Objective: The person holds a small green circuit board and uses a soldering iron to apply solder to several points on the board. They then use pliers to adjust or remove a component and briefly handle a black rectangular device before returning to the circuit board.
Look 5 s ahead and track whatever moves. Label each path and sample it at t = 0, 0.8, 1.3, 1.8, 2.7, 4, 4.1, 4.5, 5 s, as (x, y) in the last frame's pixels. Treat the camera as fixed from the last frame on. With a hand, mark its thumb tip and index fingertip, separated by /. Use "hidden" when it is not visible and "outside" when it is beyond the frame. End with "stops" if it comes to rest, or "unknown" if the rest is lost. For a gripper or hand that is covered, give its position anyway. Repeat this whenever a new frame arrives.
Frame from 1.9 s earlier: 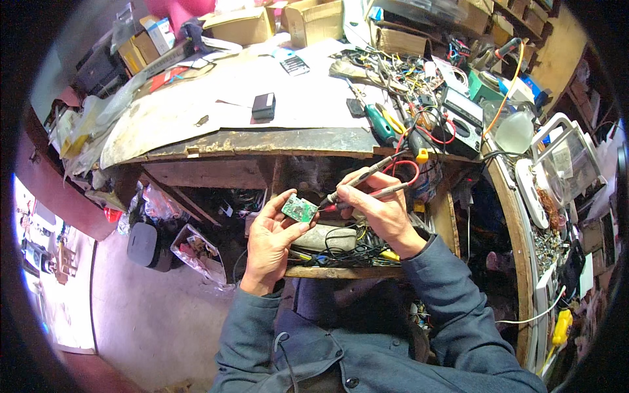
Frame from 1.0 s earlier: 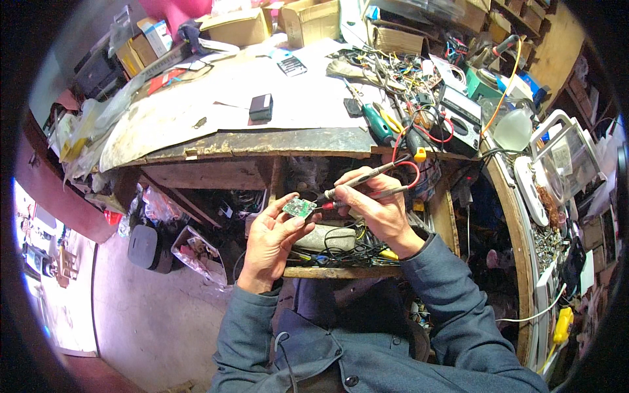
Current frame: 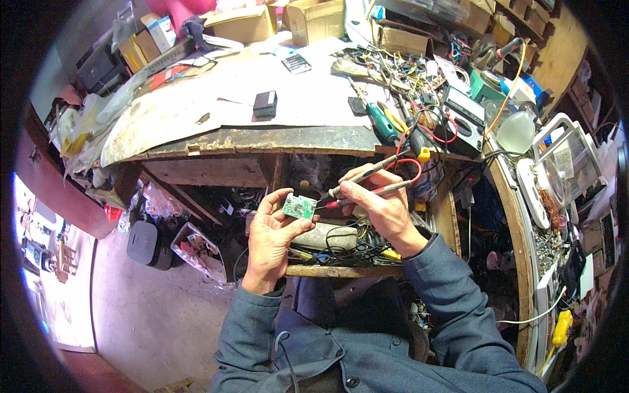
small green circuit board: (300, 206) (302, 207) (302, 208) (303, 208) (305, 211) (312, 217) stops
left hand: (309, 221)/(291, 188) (310, 224)/(295, 190) (310, 222)/(296, 190) (310, 222)/(298, 190) (312, 225)/(299, 197) (318, 231)/(307, 201) (318, 231)/(307, 201) (317, 232)/(308, 202) (310, 231)/(310, 198)

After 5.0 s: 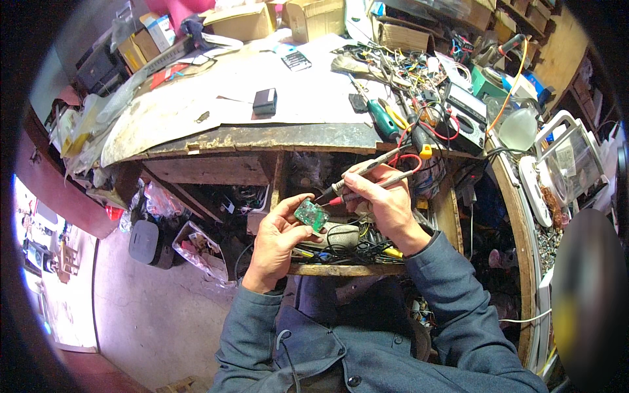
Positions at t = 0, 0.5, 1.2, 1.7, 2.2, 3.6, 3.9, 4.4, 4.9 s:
pair of red and black multimeter probes: (362, 181) (361, 183) (361, 181) (366, 179) (365, 181) (335, 204) (349, 227) (353, 237) (354, 238)
left hand: (312, 229)/(311, 196) (306, 234)/(315, 201) (302, 233)/(312, 201) (298, 224)/(304, 199) (301, 218)/(301, 192) (309, 227)/(303, 211) (308, 225)/(305, 205) (317, 228)/(289, 190) (318, 229)/(288, 191)
right hand: (350, 177)/(347, 177) (349, 178)/(345, 178) (344, 182)/(340, 183) (349, 177)/(347, 180) (349, 177)/(348, 180) (339, 219)/(353, 207) (336, 209)/(346, 208) (333, 206)/(330, 204) (332, 205)/(329, 208)

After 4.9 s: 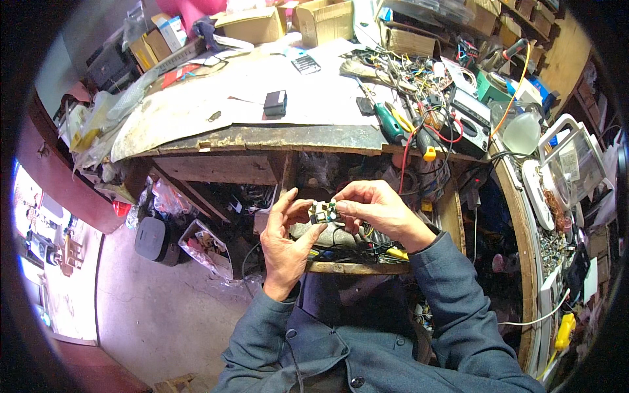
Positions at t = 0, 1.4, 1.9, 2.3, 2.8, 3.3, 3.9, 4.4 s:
small green circuit board: (323, 212) (322, 211) (323, 210) (329, 214) (329, 215) (314, 146) hidden hidden
small black charger end cap: (366, 106) (366, 106) (366, 106) (366, 106) (366, 106) (366, 106) (366, 106) (353, 91)
left hand: (323, 227)/(296, 190) (319, 228)/(294, 190) (320, 227)/(297, 189) (329, 227)/(316, 200) (329, 227)/(318, 209) (309, 161)/(302, 142) (359, 110)/(348, 82) (337, 88)/(347, 91)

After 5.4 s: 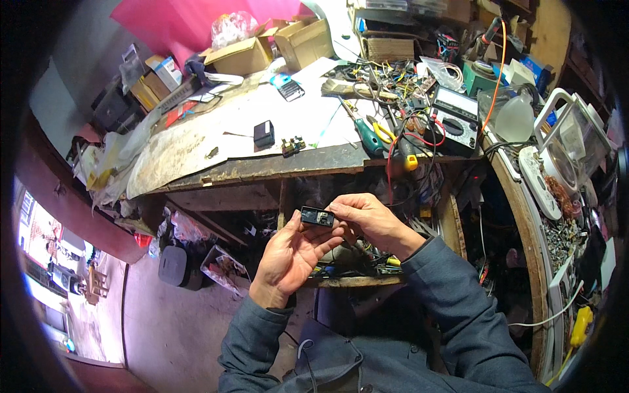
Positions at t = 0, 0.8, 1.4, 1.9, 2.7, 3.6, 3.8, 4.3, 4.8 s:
small black charger end cap: (317, 217) (320, 233) (312, 237) (317, 218) (318, 227) (315, 231) stops
left hand: (294, 210)/(322, 212) (297, 224)/(318, 224) (309, 244)/(311, 219) (326, 239)/(308, 213) (320, 241)/(294, 211) (316, 241)/(291, 214) stops
right hand: (334, 205)/(329, 218) (331, 223)/(329, 224) (327, 231)/(328, 228) (326, 223)/(325, 226) (328, 227)/(324, 230) (326, 223)/(326, 232) (327, 222)/(326, 232) (325, 220)/(329, 236) (324, 227)/(326, 235)

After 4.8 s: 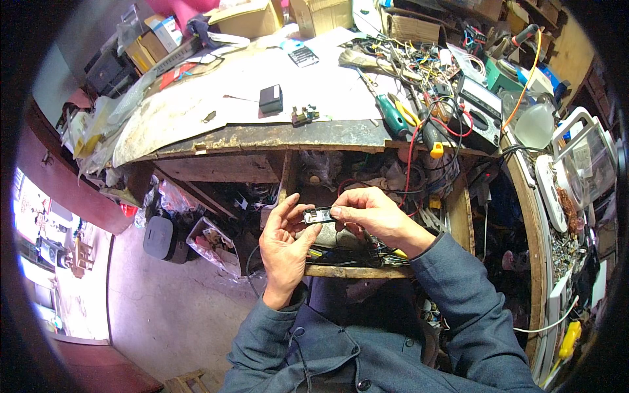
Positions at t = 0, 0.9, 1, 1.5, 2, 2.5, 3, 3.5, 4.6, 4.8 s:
small black charger end cap: (319, 215) (319, 214) (319, 214) (319, 213) (320, 215) (327, 213) (330, 199) (328, 182) (331, 203) (331, 203)
black rectangular charger casing: (270, 98) (270, 98) (270, 98) (270, 98) (270, 98) (270, 98) (270, 98) (263, 110) (317, 211) (318, 211)
left hand: (321, 227)/(297, 194) (321, 226)/(296, 193) (320, 226)/(295, 193) (317, 224)/(295, 194) (322, 228)/(296, 193) (323, 226)/(303, 191) (271, 116)/(256, 86) (258, 117)/(259, 104) (296, 207)/(318, 198) (299, 208)/(320, 199)
right hand: (333, 209)/(333, 219) (334, 209)/(333, 218) (334, 209)/(333, 218) (333, 204)/(336, 222) (334, 209)/(335, 218) (341, 196)/(338, 211) (346, 190)/(338, 196) (350, 190)/(339, 180) (339, 212)/(333, 194) (339, 213)/(333, 195)

